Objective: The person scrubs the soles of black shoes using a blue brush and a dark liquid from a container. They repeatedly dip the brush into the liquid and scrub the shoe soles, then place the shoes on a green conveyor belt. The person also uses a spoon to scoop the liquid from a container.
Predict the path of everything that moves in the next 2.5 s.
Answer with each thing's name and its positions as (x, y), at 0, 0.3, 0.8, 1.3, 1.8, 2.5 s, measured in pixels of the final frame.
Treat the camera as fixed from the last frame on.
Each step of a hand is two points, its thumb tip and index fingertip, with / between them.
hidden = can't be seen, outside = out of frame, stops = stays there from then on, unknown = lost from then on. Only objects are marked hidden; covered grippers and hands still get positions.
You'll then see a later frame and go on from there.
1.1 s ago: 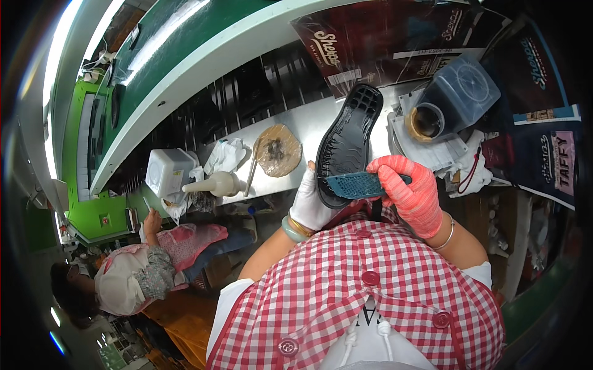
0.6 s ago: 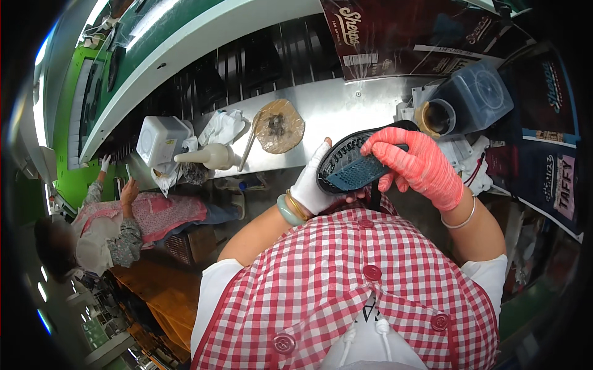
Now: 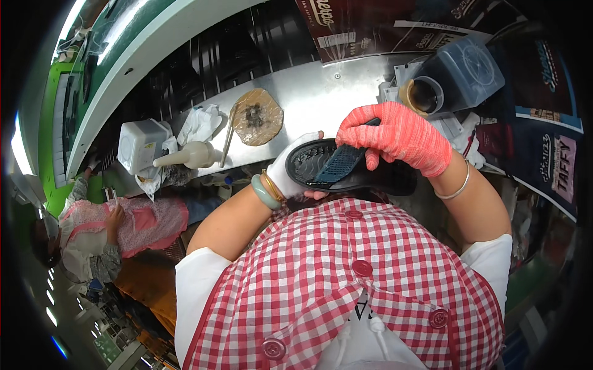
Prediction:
black shoe sole: (352, 168) (351, 168) (345, 167) (354, 160) (339, 142) (226, 176)
blue brush: (345, 157) (360, 160) (385, 160) (374, 140) (387, 134) (423, 72)
left hand: (314, 130)/(342, 157) (318, 129)/(342, 157) (316, 122)/(339, 146) (333, 132)/(353, 147) (298, 119)/(336, 128) (200, 157)/(166, 108)
right hand: (348, 135)/(345, 142) (365, 139)/(360, 143) (389, 144)/(380, 147) (399, 146)/(389, 135) (428, 145)/(416, 128) (464, 75)/(447, 66)

